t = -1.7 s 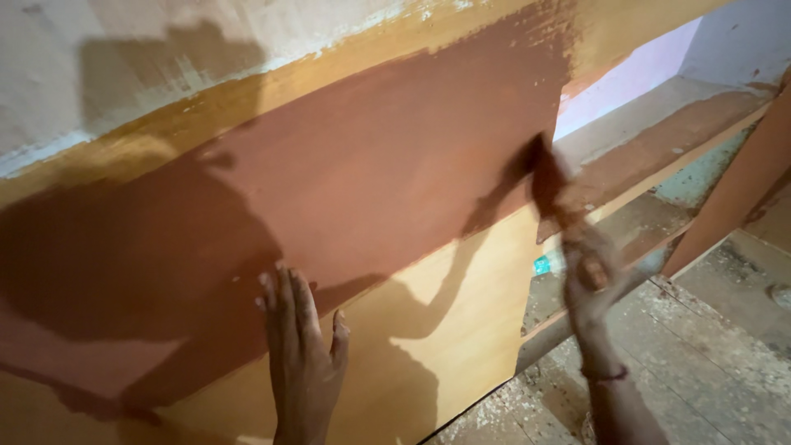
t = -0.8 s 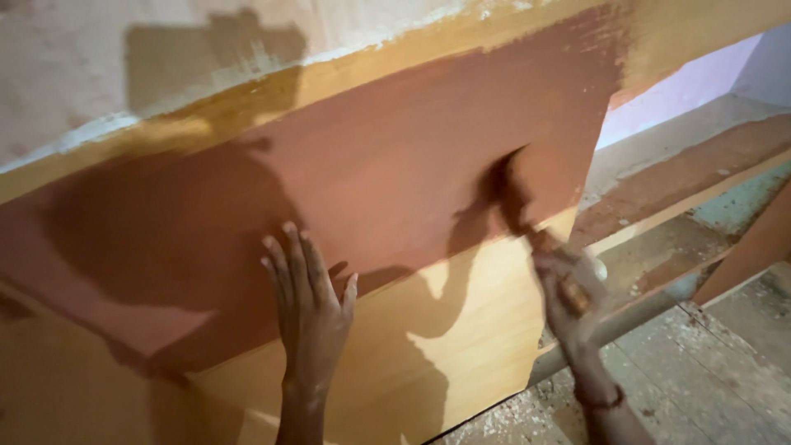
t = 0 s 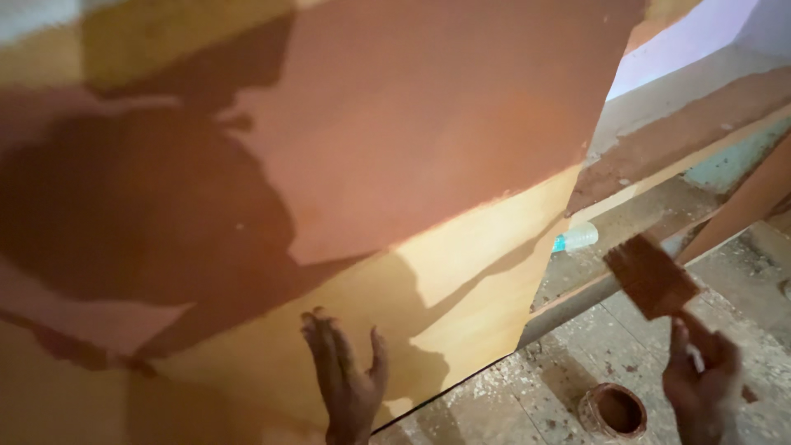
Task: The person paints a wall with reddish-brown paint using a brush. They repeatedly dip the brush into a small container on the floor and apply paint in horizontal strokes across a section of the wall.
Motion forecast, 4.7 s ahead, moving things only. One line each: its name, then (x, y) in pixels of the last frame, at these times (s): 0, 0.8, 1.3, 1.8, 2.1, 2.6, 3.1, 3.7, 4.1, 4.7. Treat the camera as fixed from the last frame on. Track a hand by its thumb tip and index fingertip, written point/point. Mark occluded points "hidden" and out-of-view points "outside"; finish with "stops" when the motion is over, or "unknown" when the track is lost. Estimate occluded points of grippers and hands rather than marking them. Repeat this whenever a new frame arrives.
wide paintbrush with wooden handle: (670, 302) (610, 370) outside outside outside outside (588, 379) (497, 360) (475, 344) (418, 347)
left hand: (374, 330)/(332, 315) (454, 386)/(438, 366) (529, 437)/(519, 411) outside/(537, 440) outside/(538, 439) outside/(511, 422) (393, 357)/(370, 333) (382, 351)/(360, 322) (355, 324)/(334, 288) (356, 325)/(333, 287)
right hand: (716, 332)/(695, 316) (644, 392)/(633, 382) outside outside outside outside (611, 415)/(602, 407) (522, 391)/(517, 381) (477, 357)/(474, 352) (433, 367)/(428, 364)

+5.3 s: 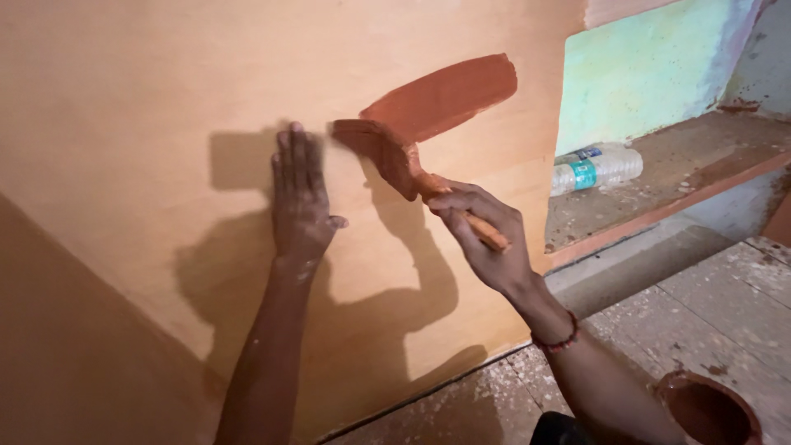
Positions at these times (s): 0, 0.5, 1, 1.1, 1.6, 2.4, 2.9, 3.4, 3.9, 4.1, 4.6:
wide paintbrush with wooden handle: (418, 180) (610, 118) (453, 183) (489, 157) (506, 155) (567, 156) (514, 182) (510, 197) (590, 177) (616, 179) (504, 207)
right hand: (453, 207)/(443, 200) (598, 146)/(592, 136) (497, 204)/(484, 200) (526, 180)/(512, 176) (523, 184)/(513, 180) (569, 183)/(561, 176) (549, 202)/(538, 202) (540, 219)/(526, 218) (616, 204)/(609, 199) (630, 203)/(616, 199) (560, 213)/(546, 222)

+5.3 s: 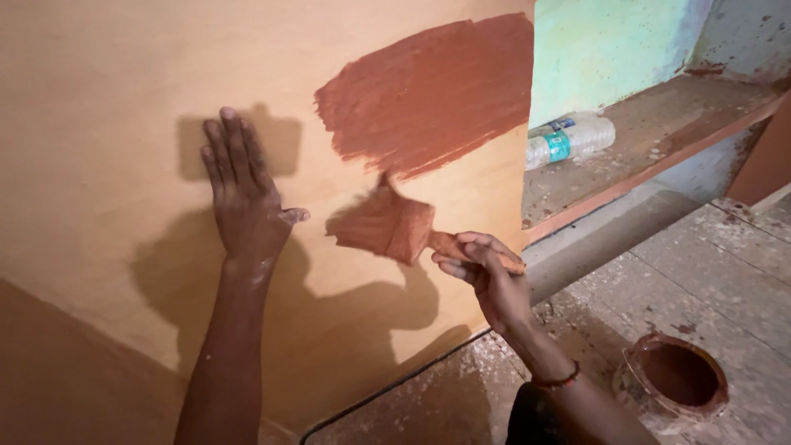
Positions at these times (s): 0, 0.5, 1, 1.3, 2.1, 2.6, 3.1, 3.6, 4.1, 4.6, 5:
wide paintbrush with wooden handle: (423, 237) (578, 168) (441, 221) (625, 176) (757, 394) (714, 404) (756, 422) outside (752, 319) (639, 197) (575, 197)
left hand: (316, 216)/(241, 122) (312, 218)/(237, 124) (313, 216)/(240, 125) (317, 217)/(242, 127) (641, 422)/(624, 357) outside/(632, 387) outside/(631, 383) (645, 442)/(622, 379) (437, 289)/(397, 249) (314, 265)/(275, 213) (319, 307)/(278, 274)
right hand: (482, 247)/(465, 244) (597, 190)/(584, 183) (501, 228)/(485, 233) (663, 204)/(649, 192) (755, 380)/(756, 382) (714, 405)/(716, 402) (771, 436)/(773, 428) outside outside/(780, 354) (679, 222)/(670, 211) (587, 203)/(582, 198)

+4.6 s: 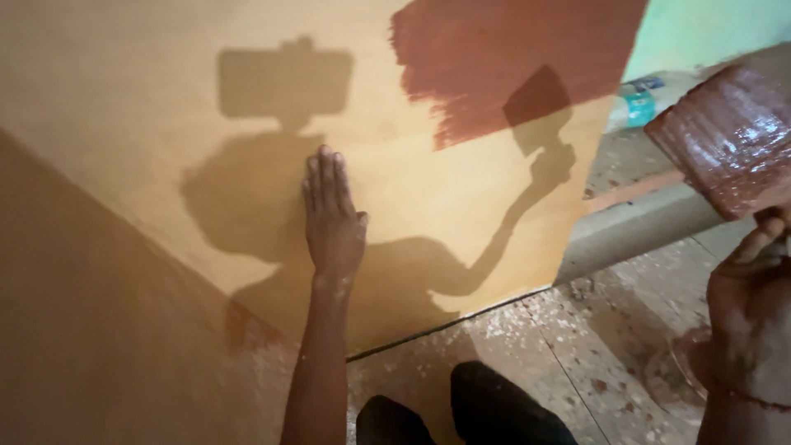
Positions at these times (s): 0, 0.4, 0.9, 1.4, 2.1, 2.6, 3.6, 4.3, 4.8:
wide paintbrush with wooden handle: (756, 185) (671, 176) (659, 119) (599, 153) (424, 107) (438, 116) (402, 194) (519, 181) (311, 264)
left hand: (366, 214)/(334, 157) (369, 258)/(333, 220) (336, 290)/(295, 276) (352, 261)/(313, 237) (330, 229)/(293, 182) (342, 243)/(303, 195) (242, 234)/(209, 180) (207, 99)/(204, 12) (197, 95)/(188, 10)
right hand: outside (685, 184)/(680, 178) (671, 202)/(669, 195) (638, 190)/(645, 178) (436, 116)/(452, 100) (439, 138)/(444, 146) (416, 230)/(415, 228) (503, 210)/(502, 202) (331, 289)/(326, 285)

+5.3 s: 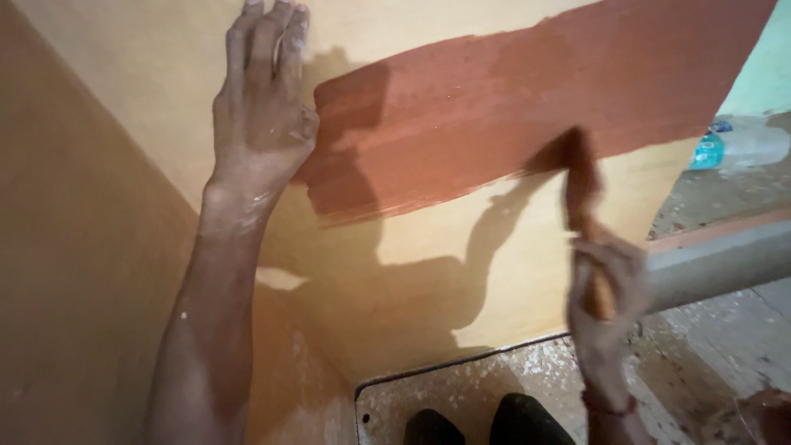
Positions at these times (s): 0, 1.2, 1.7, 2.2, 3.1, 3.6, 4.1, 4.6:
wide paintbrush with wooden handle: (586, 222) (466, 223) outside (639, 114) (765, 103) (594, 118) (732, 80) (647, 89)
left hand: (291, 105)/(296, 14) (302, 99)/(312, 4) (312, 96)/outside (326, 98)/outside (326, 94)/outside (323, 98)/outside (311, 104)/outside (311, 105)/outside
right hand: (566, 253)/(567, 248) (488, 253)/(488, 248) outside (706, 128)/(708, 135) outside (625, 145)/(620, 150) (752, 115)/(760, 116) (697, 113)/(703, 121)

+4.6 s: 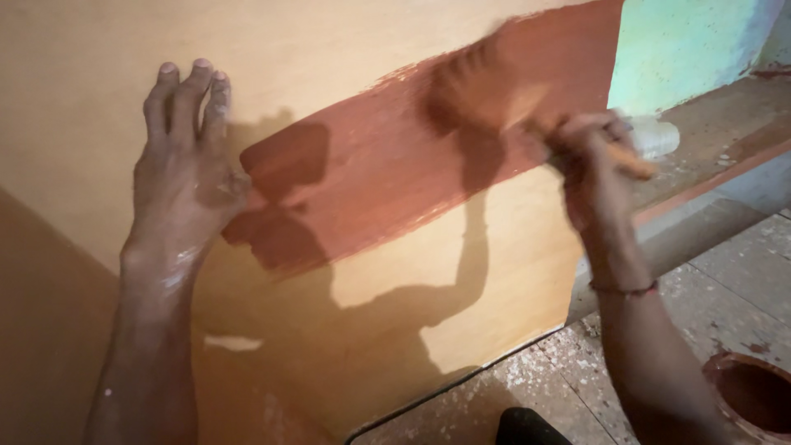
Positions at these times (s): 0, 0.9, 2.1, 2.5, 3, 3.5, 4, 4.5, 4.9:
wide paintbrush with wooden handle: (529, 114) (383, 175) (444, 173) (523, 179) (460, 231) (435, 276) (503, 242) (475, 257) (587, 204)
left hand: (229, 175)/(216, 78) (190, 164)/(166, 67) (215, 184)/(202, 89) (220, 192)/(202, 93) (222, 181)/(200, 93) (217, 189)/(199, 88) (223, 189)/(204, 89) (222, 182)/(210, 88) (244, 192)/(211, 89)
right hand: (572, 127)/(578, 134) (431, 191)/(424, 186) (468, 202)/(467, 198) (516, 214)/(517, 209) (487, 258)/(483, 250) (461, 300)/(457, 301) (532, 259)/(525, 257) (511, 270)/(510, 272) (615, 223)/(616, 220)

